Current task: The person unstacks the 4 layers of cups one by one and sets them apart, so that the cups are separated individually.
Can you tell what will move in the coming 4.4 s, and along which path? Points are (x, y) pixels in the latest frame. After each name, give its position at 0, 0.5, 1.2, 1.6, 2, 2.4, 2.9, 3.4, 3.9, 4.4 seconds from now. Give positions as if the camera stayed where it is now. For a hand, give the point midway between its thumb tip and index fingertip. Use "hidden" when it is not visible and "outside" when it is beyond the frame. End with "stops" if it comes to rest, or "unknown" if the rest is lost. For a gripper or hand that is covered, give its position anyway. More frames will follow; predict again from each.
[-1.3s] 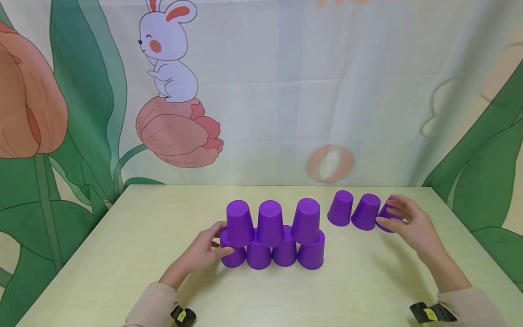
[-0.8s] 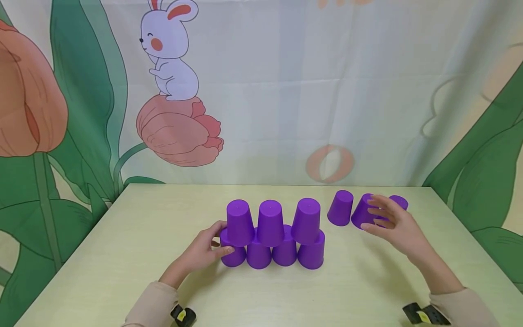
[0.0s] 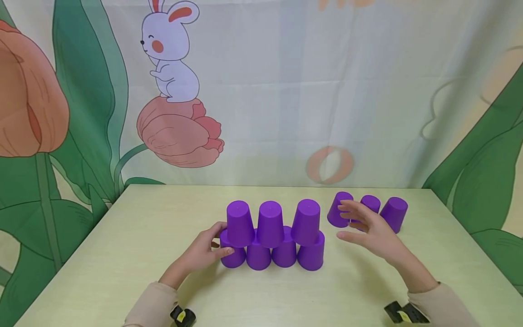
purple plastic cup: (306, 223) (306, 223) (306, 222) (305, 222) (310, 221) (322, 222) (338, 223) (355, 226) (373, 228) (392, 228)
right hand: (332, 213) (315, 212) (298, 217) (297, 218) (303, 216) (315, 218) (328, 218) (345, 218) (362, 217) (380, 218)

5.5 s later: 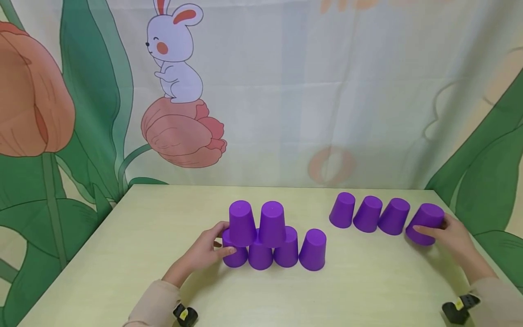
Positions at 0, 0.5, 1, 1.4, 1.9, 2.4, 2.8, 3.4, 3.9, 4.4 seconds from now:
right hand: (408, 215) (407, 215) (416, 209) (417, 206) (417, 204) (407, 204) (394, 207) (366, 210) (332, 215) (306, 219)

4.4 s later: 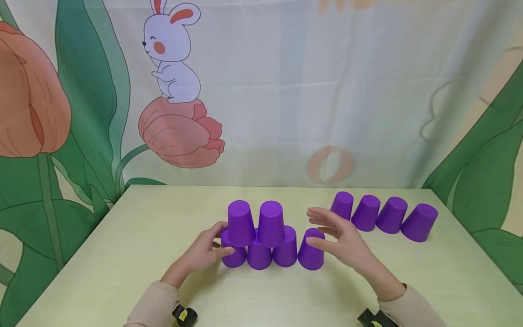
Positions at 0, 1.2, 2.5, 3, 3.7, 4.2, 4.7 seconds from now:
purple plastic cup: (271, 223) (271, 224) (287, 221) (310, 221) (341, 225) (358, 222) (358, 223)
right hand: (305, 219) (273, 215) (286, 215) (307, 216) (336, 216) (351, 211) (352, 212)

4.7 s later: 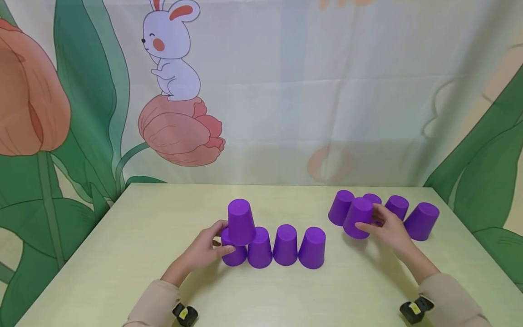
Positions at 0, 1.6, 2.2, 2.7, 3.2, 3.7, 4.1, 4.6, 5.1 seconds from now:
right hand: (353, 209) (359, 205) (341, 208) (319, 212) (297, 214) (274, 217) (260, 217) (247, 215) (240, 212)

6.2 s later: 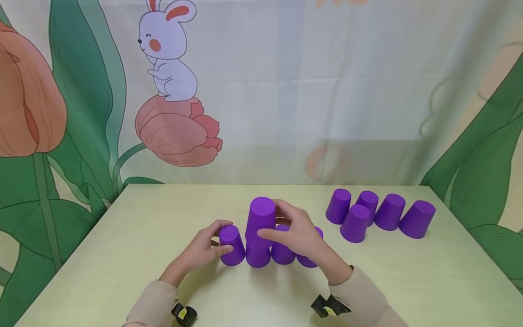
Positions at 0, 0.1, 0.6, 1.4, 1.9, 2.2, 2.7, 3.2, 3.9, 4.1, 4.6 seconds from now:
purple plastic cup: (261, 222) (265, 221) (287, 222) (324, 223) (347, 225) (361, 221) (385, 217) (390, 217) (383, 226) stops
right hand: (260, 213) (264, 213) (287, 215) (320, 214) (340, 216) (354, 213) (376, 208) (382, 209) (374, 216) (373, 217) (385, 208)

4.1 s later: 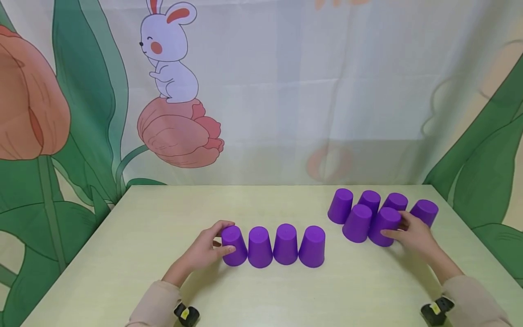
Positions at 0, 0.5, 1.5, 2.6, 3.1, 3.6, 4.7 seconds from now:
purple plastic cup: (312, 246) (312, 246) (312, 246) (311, 247) (317, 247) (331, 249) (375, 252)
right hand: (376, 217) (387, 208) (352, 216) (308, 234) (312, 232) (326, 233) (368, 236)

